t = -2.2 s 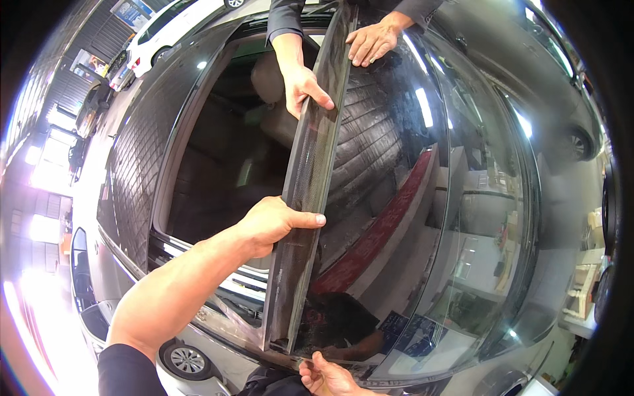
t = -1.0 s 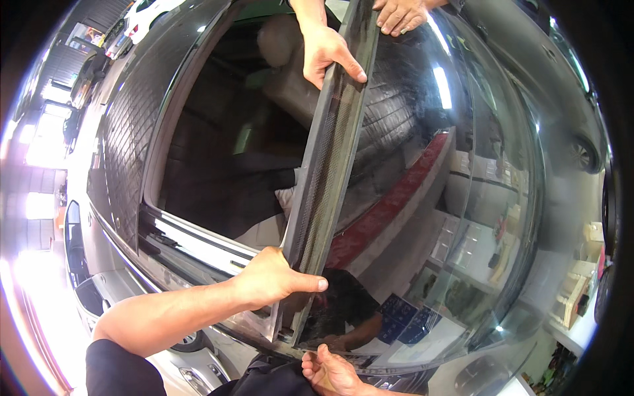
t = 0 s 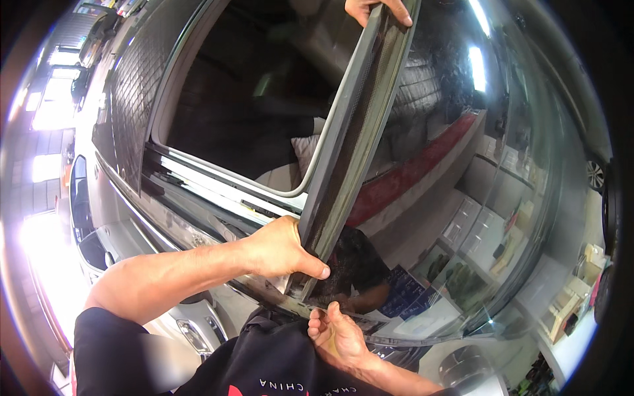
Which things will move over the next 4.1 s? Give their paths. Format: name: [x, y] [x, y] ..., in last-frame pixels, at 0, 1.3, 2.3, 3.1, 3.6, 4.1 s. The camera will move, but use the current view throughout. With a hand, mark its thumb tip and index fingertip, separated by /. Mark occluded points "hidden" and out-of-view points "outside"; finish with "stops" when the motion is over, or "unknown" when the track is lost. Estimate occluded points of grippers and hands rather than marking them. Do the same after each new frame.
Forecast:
long black sunroof wind deflector: [369, 94] [385, 124] [363, 129] [415, 67] [408, 54] [405, 46]
left hand: [324, 275]/[315, 262] [325, 283]/[336, 282] [333, 297]/[336, 283] [323, 324]/[331, 304] [315, 319]/[322, 302] [340, 319]/[332, 296]
right hand: [337, 303]/[319, 312] [365, 301]/[339, 320] [364, 299]/[340, 307] [348, 329]/[331, 345] [345, 326]/[330, 341] [345, 321]/[325, 331]

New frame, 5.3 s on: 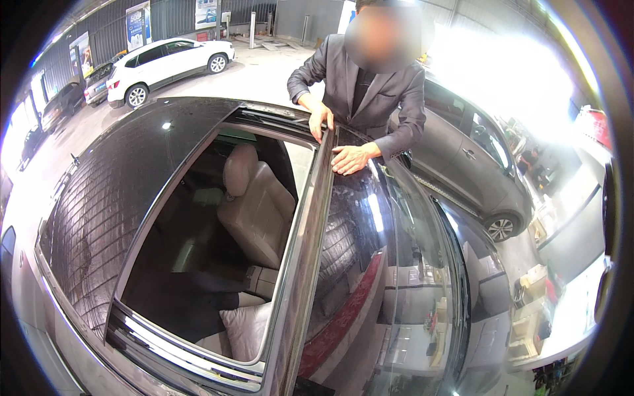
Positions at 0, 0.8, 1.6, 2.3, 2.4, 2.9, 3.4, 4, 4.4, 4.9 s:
long black sunroof wind deflector: [311, 223] [311, 259] [311, 226] [301, 226] [304, 230] [297, 234] [303, 231] [300, 238] [300, 234] [297, 240]
left hand: outside outside/[280, 391] outside outside outside [298, 261]/[264, 262] [301, 269]/[269, 246] [295, 271]/[286, 245] [299, 275]/[285, 248] [301, 273]/[285, 249]
right hand: outside outside outside outside outside outside outside [319, 390]/[310, 391] outside outside/[275, 395]

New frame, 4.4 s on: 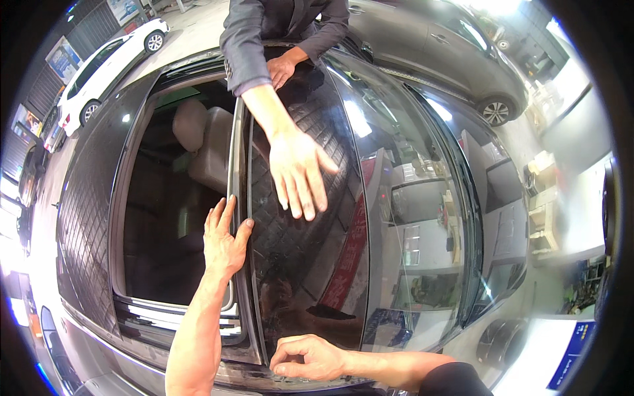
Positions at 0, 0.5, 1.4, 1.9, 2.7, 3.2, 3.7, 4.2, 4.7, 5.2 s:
long black sunroof wind deflector: [239, 178] [238, 185] [241, 169] [239, 153] [242, 148] [242, 141] [237, 142] [238, 144] [239, 147] [240, 154]
left hand: [252, 222]/[231, 198] [253, 220]/[232, 198] [255, 225]/[239, 203] [246, 225]/[236, 204] [251, 225]/[239, 204] [254, 225]/[243, 203] [253, 227]/[242, 205] [250, 226]/[245, 205] [254, 225]/[228, 203] [251, 226]/[220, 209]
right hand: [276, 372]/[274, 369] [254, 364]/[263, 360] [261, 235]/[265, 256] [239, 155]/[242, 179] [255, 122]/[257, 147] [251, 102]/[255, 123] [245, 113]/[257, 111] [253, 116]/[268, 109] [260, 116]/[268, 110] [264, 147]/[267, 146]

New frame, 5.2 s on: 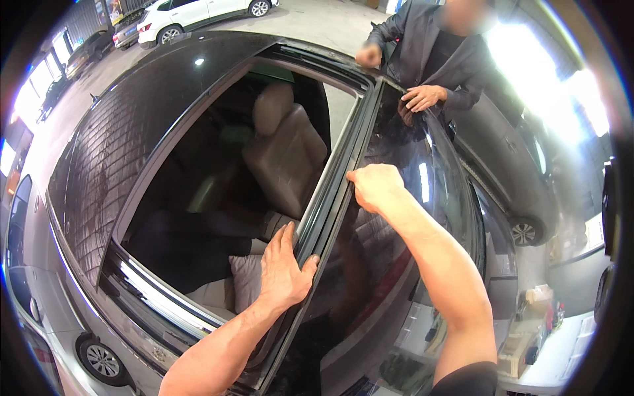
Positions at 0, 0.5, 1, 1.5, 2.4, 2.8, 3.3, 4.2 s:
long black sunroof wind deflector: [338, 183] [341, 177] [337, 194] [316, 246] [322, 236] [326, 237] [320, 239] [332, 190]
left hand: [311, 260]/[286, 224] [313, 260]/[292, 230] [320, 352]/[324, 338] outside [273, 388]/[272, 391] [272, 387]/[269, 393] [271, 389]/[261, 392] [276, 369]/[254, 366]
right hand: [359, 188]/[360, 187] [363, 187]/[353, 182] [367, 184]/[348, 174] [384, 168]/[363, 160] [386, 163]/[362, 155] [385, 168]/[363, 159] [380, 167]/[358, 155] [359, 172]/[354, 170]

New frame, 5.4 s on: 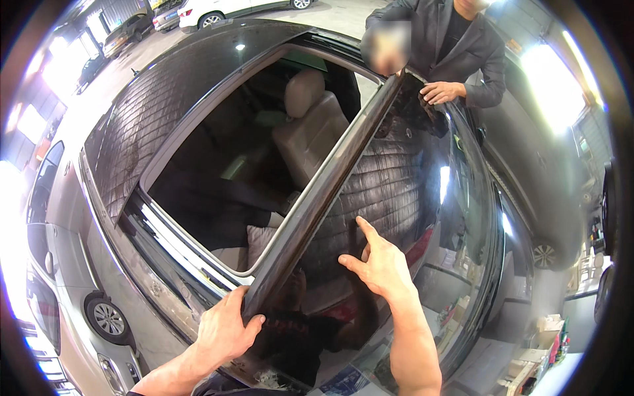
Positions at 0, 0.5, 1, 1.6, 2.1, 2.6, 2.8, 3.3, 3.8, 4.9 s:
long black sunroof wind deflector: [337, 165] [313, 203] [309, 219] [329, 179] [293, 229] [311, 204] [307, 207] [329, 180] [350, 160] [350, 160]
left hand: [257, 318]/[244, 293] [237, 356]/[225, 343] [253, 336]/[249, 347] [246, 332]/[240, 333] [248, 340]/[242, 335] [244, 334]/[245, 327] [237, 332]/[241, 328] [243, 339]/[238, 331] [217, 353]/[212, 350] [217, 332]/[222, 330]
right hand: [344, 260]/[362, 220] [338, 268]/[348, 246] [315, 302]/[319, 294] [282, 322]/[293, 316] [287, 322]/[297, 316] [264, 318]/[268, 320] [250, 392]/[256, 387] [262, 358]/[276, 357] [262, 360]/[271, 355] [283, 369]/[294, 365]

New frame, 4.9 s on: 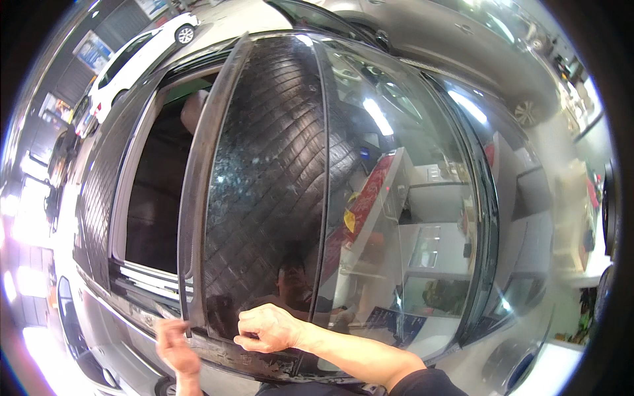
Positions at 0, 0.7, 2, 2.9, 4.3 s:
left hand: [176, 323]/[184, 322] [300, 236]/[298, 208] [311, 231]/[285, 184] [286, 191]/[251, 165] [162, 127]/[162, 123]
right hand: [241, 340]/[252, 334] [244, 342]/[249, 337] [252, 339]/[265, 334] [255, 337]/[262, 333] [238, 339]/[244, 339]

